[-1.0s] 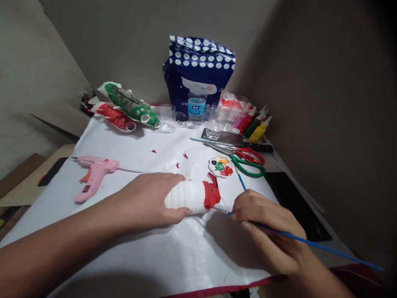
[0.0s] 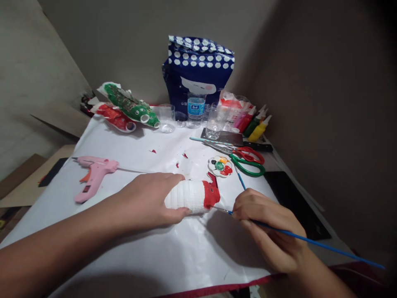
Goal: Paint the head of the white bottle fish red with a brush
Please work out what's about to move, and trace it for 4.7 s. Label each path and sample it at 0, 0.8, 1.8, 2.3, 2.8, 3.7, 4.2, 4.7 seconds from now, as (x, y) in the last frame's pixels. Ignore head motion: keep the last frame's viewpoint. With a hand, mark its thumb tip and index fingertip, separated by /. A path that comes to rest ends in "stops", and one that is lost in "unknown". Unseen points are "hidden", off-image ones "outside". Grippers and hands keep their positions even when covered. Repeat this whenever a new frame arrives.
white bottle fish with red head: (176, 197) (175, 196) (175, 195) (175, 195) (175, 195) (176, 198) (170, 239) (167, 219)
long blue paintbrush: (295, 236) (292, 234) (298, 231) (298, 233) (292, 223) (308, 232) (327, 214) (314, 210)
left hand: (185, 209)/(185, 180) (185, 209)/(185, 180) (185, 207)/(186, 179) (185, 208)/(186, 180) (185, 207)/(186, 180) (179, 214)/(187, 188) (158, 230)/(193, 228) (174, 205)/(194, 214)
right hand: (243, 222)/(234, 227) (244, 221)/(236, 226) (246, 220)/(241, 226) (246, 222)/(241, 228) (244, 213)/(239, 220) (255, 219)/(246, 220) (286, 191)/(281, 195) (273, 191)/(265, 193)

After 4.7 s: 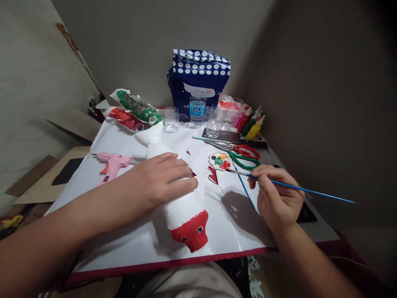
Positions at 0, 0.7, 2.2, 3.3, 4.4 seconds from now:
white bottle fish with red head: (176, 195) (181, 177) (178, 179) stops
long blue paintbrush: (288, 186) (281, 189) (267, 165) (243, 213) (244, 213)
left hand: (182, 183)/(197, 192) (184, 178)/(195, 185) (185, 183)/(190, 174) stops
right hand: (259, 175)/(254, 177) (248, 182)/(245, 182) (242, 162)/(239, 165) (216, 202)/(216, 214) (217, 204)/(215, 212)

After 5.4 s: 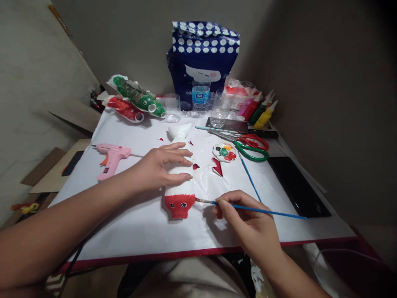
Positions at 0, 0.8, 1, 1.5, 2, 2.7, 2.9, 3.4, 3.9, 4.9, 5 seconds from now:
long blue paintbrush: (250, 209) (265, 204) (290, 167) (264, 163) (273, 188) (248, 198) (250, 197) (253, 202) (247, 198) (251, 202) (247, 200)
left hand: (189, 176)/(193, 167) (190, 176)/(194, 168) (189, 176)/(193, 167) (189, 175)/(197, 168) (182, 181)/(196, 168) (183, 183)/(195, 171) (185, 183)/(196, 171) (185, 184)/(196, 171) (186, 184)/(196, 171) (180, 181)/(196, 172) (180, 181)/(195, 173)
right hand: (220, 198)/(218, 209) (229, 193)/(227, 202) (251, 158)/(250, 161) (242, 160)/(240, 160) (236, 179)/(234, 187) (218, 189)/(216, 199) (218, 190)/(218, 200) (219, 193)/(216, 201) (217, 193)/(214, 200) stops

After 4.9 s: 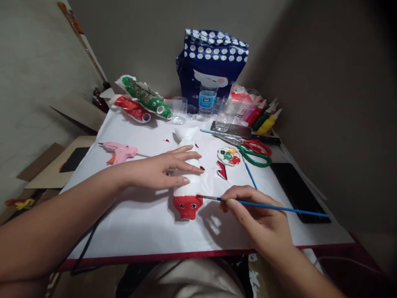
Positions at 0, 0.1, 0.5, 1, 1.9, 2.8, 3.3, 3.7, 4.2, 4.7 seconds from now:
long blue paintbrush: (261, 205) (256, 203) (262, 208) (257, 201) (258, 203) (258, 200) (254, 198) (258, 201) (279, 162) (265, 161)
left hand: (188, 182)/(203, 174) (188, 182)/(202, 175) (188, 183)/(201, 175) (190, 183)/(198, 172) (191, 184)/(198, 170) stops
right hand: (225, 196)/(222, 203) (225, 195)/(222, 202) (226, 197)/(222, 204) (224, 194)/(222, 200) (223, 194)/(220, 201) (227, 191)/(226, 200) (228, 191)/(227, 200) (229, 192)/(227, 201) (253, 158)/(250, 163) (246, 157)/(245, 160)

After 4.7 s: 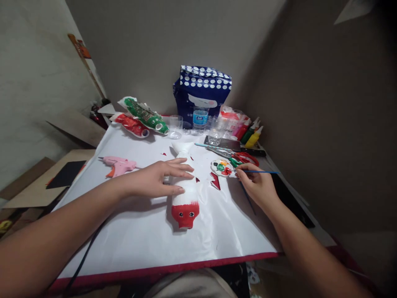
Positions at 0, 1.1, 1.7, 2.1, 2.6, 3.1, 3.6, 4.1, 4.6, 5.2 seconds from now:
long blue paintbrush: (253, 171) (240, 198) (243, 203) (253, 201) (247, 205) (242, 204) (241, 204) (252, 203) (253, 204) (244, 204)
right hand: (236, 169)/(236, 171) (222, 195)/(216, 199) (218, 199)/(213, 208) (229, 195)/(225, 202) (220, 199)/(216, 210) (216, 199)/(211, 211) (211, 199)/(207, 209) (217, 198)/(212, 209) (217, 198)/(213, 208) (207, 200)/(202, 209)

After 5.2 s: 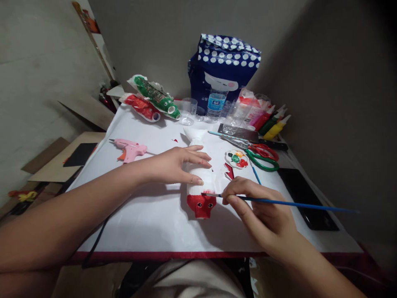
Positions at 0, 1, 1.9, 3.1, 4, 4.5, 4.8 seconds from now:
long blue paintbrush: (279, 202) (284, 202) (285, 199) (275, 191) (231, 169) (238, 170) (230, 173)
left hand: (201, 185)/(212, 170) (200, 183)/(213, 170) (196, 183)/(213, 171) (197, 184)/(212, 172) (198, 184)/(210, 178) stops
right hand: (229, 193)/(224, 202) (228, 196)/(226, 204) (238, 193)/(235, 203) (233, 188)/(230, 200) (208, 182)/(204, 192) (209, 185)/(203, 196) (206, 185)/(201, 197)

